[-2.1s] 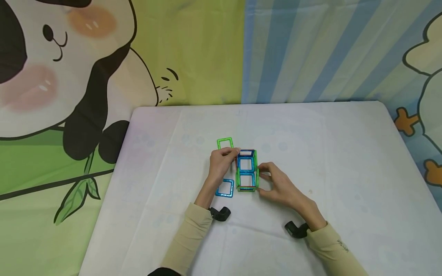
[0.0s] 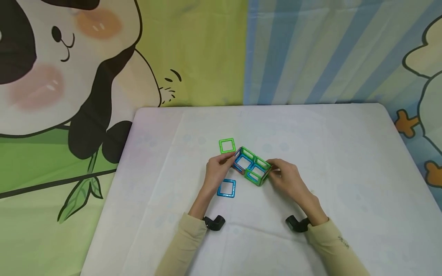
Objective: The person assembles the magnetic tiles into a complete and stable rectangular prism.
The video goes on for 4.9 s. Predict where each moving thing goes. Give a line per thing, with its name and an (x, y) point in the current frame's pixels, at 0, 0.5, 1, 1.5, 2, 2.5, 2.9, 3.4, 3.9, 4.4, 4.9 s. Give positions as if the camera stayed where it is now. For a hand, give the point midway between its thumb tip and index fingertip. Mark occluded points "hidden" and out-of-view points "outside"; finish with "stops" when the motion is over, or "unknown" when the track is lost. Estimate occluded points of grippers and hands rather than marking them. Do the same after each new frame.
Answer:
green square magnetic tile: (227, 146) (227, 146) (227, 146) (227, 146) (227, 146) (230, 146) (229, 145) (245, 148) (262, 159) stops
left hand: (234, 155) (234, 158) (235, 160) (236, 159) (224, 149) (227, 146) (227, 146) (245, 150) (262, 160) stops
right hand: (268, 167) (268, 159) (265, 156) (271, 162) (266, 165) stops

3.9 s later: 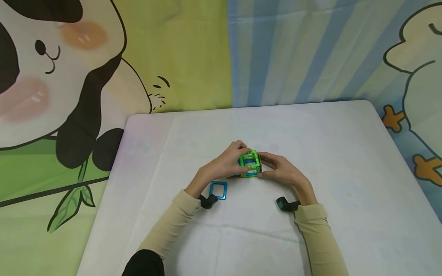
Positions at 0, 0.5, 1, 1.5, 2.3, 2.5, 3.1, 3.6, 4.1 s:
left hand: (250, 161) (253, 163) (252, 163) (251, 164) (237, 163) (230, 164) (218, 192) (217, 190) (223, 188)

